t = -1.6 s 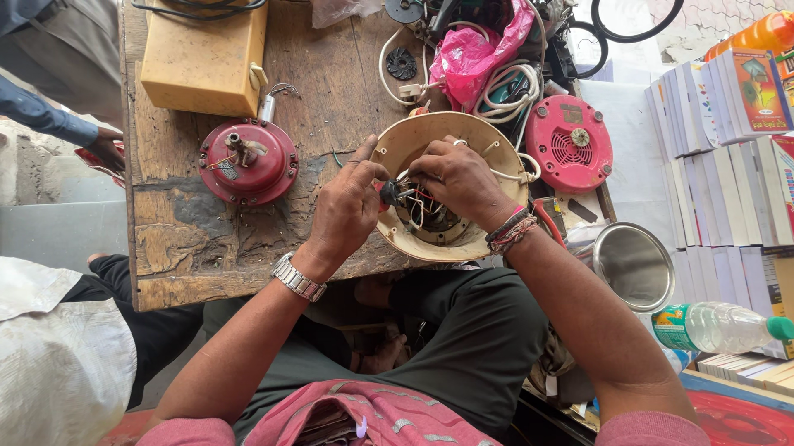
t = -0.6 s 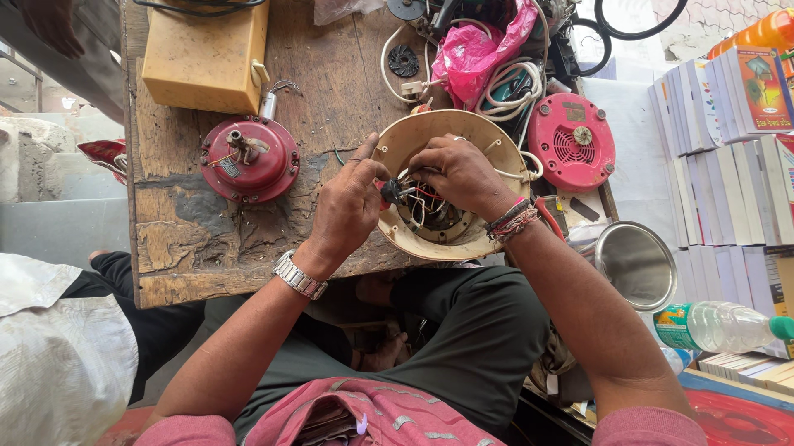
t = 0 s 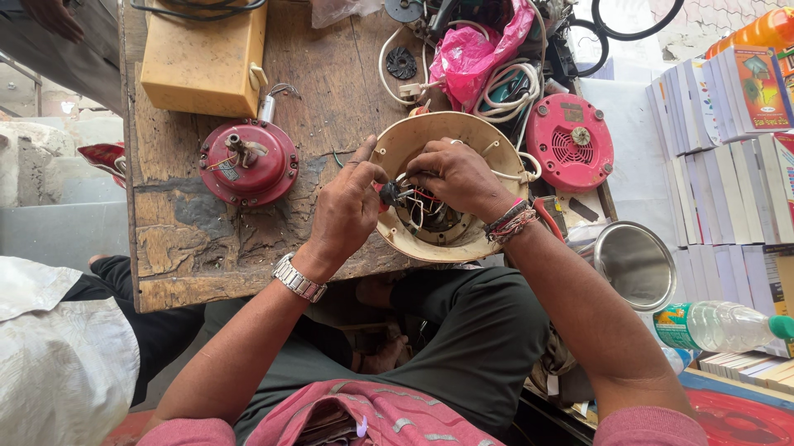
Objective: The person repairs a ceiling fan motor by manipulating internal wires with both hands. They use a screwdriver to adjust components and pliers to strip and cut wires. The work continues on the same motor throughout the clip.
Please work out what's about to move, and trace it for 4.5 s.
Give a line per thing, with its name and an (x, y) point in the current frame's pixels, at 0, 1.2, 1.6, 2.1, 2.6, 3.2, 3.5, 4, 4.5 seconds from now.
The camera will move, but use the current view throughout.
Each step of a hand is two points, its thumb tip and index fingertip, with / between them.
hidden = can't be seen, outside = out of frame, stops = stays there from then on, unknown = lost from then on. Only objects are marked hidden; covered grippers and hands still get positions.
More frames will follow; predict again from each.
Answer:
left hand: (373, 187)/(380, 178) (376, 193)/(382, 180) (373, 186)/(373, 179) (366, 177)/(383, 166) (363, 177)/(381, 164) (381, 184)/(386, 159) (390, 173)/(393, 154) (364, 156)/(378, 136) (365, 155)/(376, 131)
right hand: (414, 183)/(412, 174) (397, 188)/(392, 179) (397, 189)/(392, 180) (399, 190)/(394, 179) (404, 186)/(395, 177) (402, 185)/(392, 177) (397, 187)/(392, 175) (402, 187)/(394, 174) (389, 187)/(396, 176)

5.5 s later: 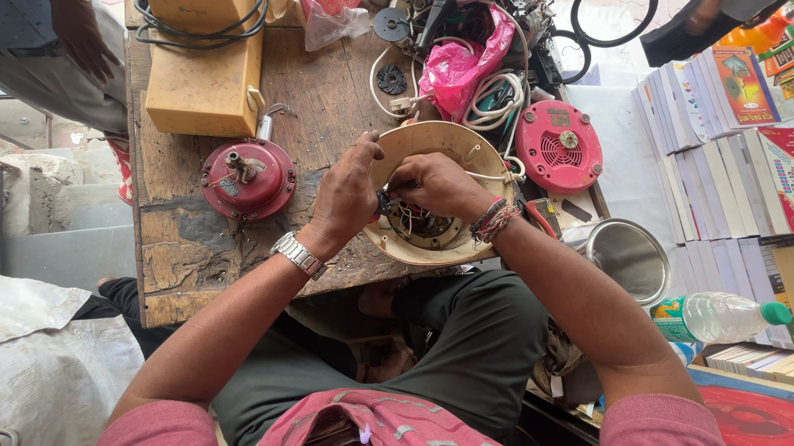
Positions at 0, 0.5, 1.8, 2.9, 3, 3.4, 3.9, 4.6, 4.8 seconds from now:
left hand: (365, 170)/(375, 150) (364, 171)/(374, 155) (361, 171)/(373, 158) (362, 173)/(374, 164) stops

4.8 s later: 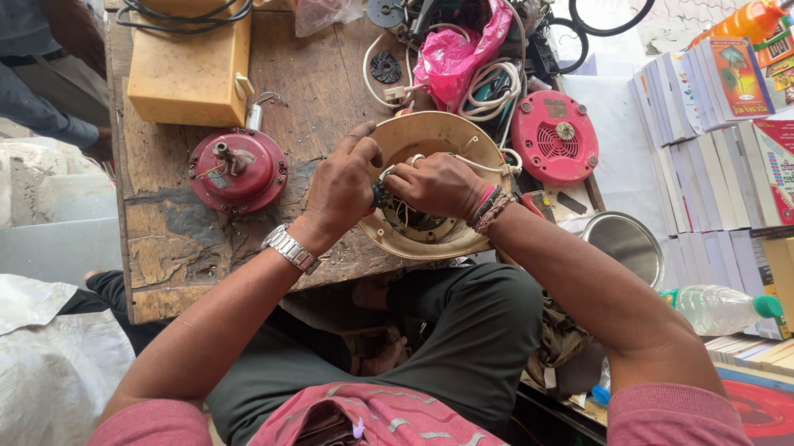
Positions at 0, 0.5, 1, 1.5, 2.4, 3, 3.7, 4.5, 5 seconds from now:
left hand: (363, 165)/(371, 158) (364, 167)/(372, 159) (364, 165)/(374, 160) (366, 166)/(374, 161) (358, 169)/(368, 162) (356, 167)/(368, 155) (374, 186)/(375, 179) (364, 182)/(362, 172) (361, 172)/(364, 161)
right hand: (400, 190)/(394, 182) (400, 194)/(396, 186) (394, 189)/(390, 182) (404, 189)/(398, 181) (404, 195)/(394, 179) (394, 197)/(388, 187) (448, 232)/(447, 220) (440, 231)/(441, 225) (437, 229)/(440, 220)

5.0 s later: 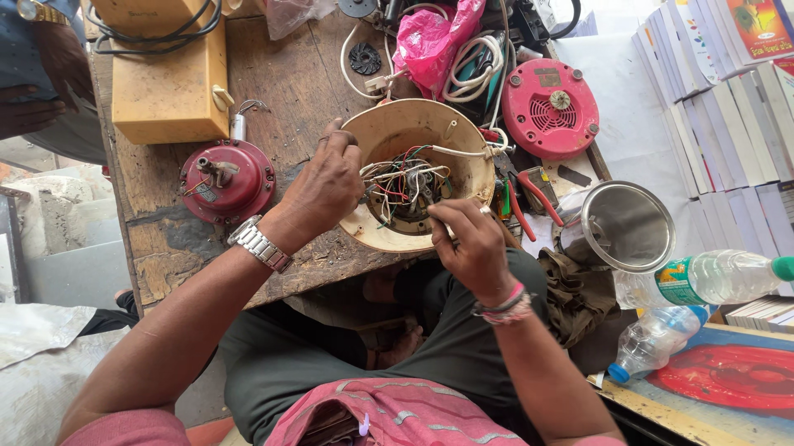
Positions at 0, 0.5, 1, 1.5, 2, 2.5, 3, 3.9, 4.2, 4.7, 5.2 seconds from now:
cream round motor housing: (416, 175) (411, 175) (413, 173) (410, 173) (412, 173) (412, 173) (410, 173) (392, 176) (389, 175) (398, 175) (396, 176)
left hand: (352, 167)/(354, 157) (353, 181)/(348, 169) (353, 169)/(343, 169) (355, 163)/(347, 164) (347, 169)/(340, 164) (362, 197)/(350, 176) (359, 195)/(349, 168) (347, 172)/(349, 172) (340, 174)/(341, 166) (305, 161)/(335, 161) (312, 170)/(327, 168)
right hand: (432, 218)/(433, 208) (368, 173)/(359, 161) (369, 171)/(363, 156) (375, 177)/(367, 167) (370, 177)/(366, 165) (371, 175)/(365, 165) (371, 176)/(367, 166) (352, 168)/(349, 155) (443, 145)/(451, 123) (509, 153)/(519, 142) (501, 153)/(509, 143)

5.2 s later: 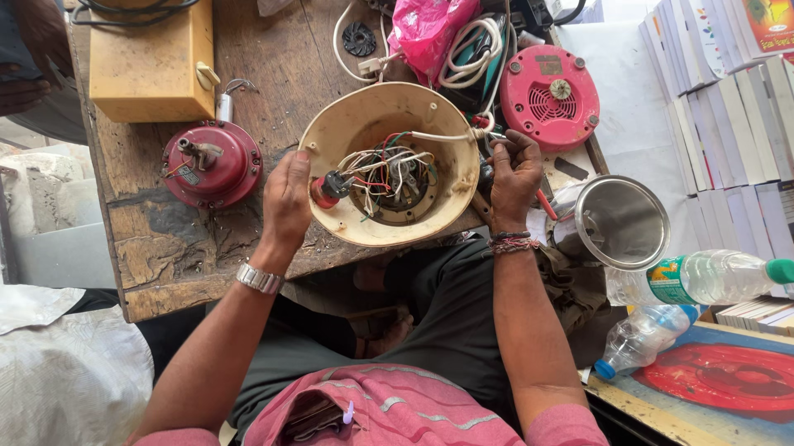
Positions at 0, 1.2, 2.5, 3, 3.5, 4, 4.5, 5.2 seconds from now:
thin black wire: hidden hidden hidden hidden (389, 134) (400, 115) (402, 108) (398, 103)
left hand: (302, 154)/(319, 153) (465, 147)/(472, 146) (471, 159)/(468, 156) (398, 157)/(394, 161) (372, 146)/(363, 148) (397, 96)/(392, 103) (396, 83)/(408, 47) (378, 105)/(355, 122)
right hand: (498, 143)/(508, 133) (488, 134)/(492, 125) (541, 145)/(534, 145) (515, 145)/(510, 143) (504, 144)/(501, 144) (499, 144)/(496, 144) (494, 145)/(492, 145) (484, 146)/(482, 146)

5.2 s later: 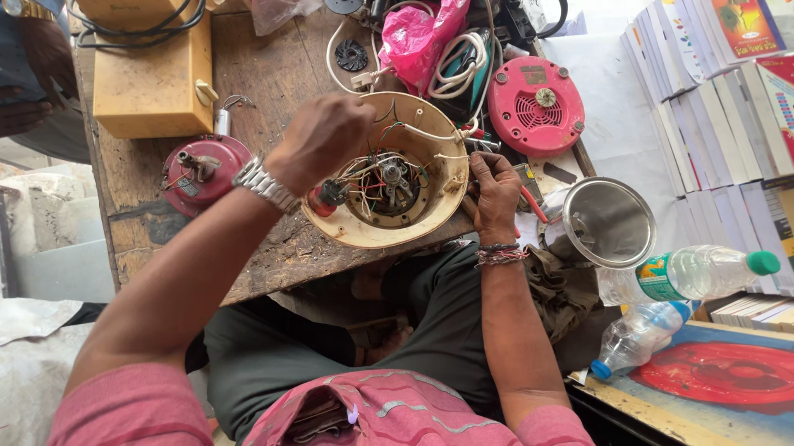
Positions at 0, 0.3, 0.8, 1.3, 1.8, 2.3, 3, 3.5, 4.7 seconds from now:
red-handled pliers: (527, 202) (527, 202) (527, 202) (527, 202) (527, 202) (501, 182) (586, 134) (386, 219) (409, 232)
thin green wire: (385, 136) (385, 136) (385, 136) (387, 133) (370, 117) (332, 135) (349, 126) (363, 115) (376, 130)
thin black wire: (388, 114) (383, 90) (370, 115) stops
left hand: (371, 118)/(349, 134) (350, 31)/(339, 41) (312, 86)/(318, 74) (376, 149)/(388, 141) (354, 96)/(351, 91) (283, 141)/(275, 138) (300, 139)/(300, 134) (330, 110)/(324, 101) (342, 214)/(337, 195)
right hand: (475, 155)/(474, 154) (470, 157)/(469, 157) (461, 163)/(459, 160) (463, 162)/(462, 159) (467, 158)/(467, 158) (492, 208)/(508, 186) (532, 183)/(572, 159) (391, 258)/(373, 221) (394, 262)/(390, 247)

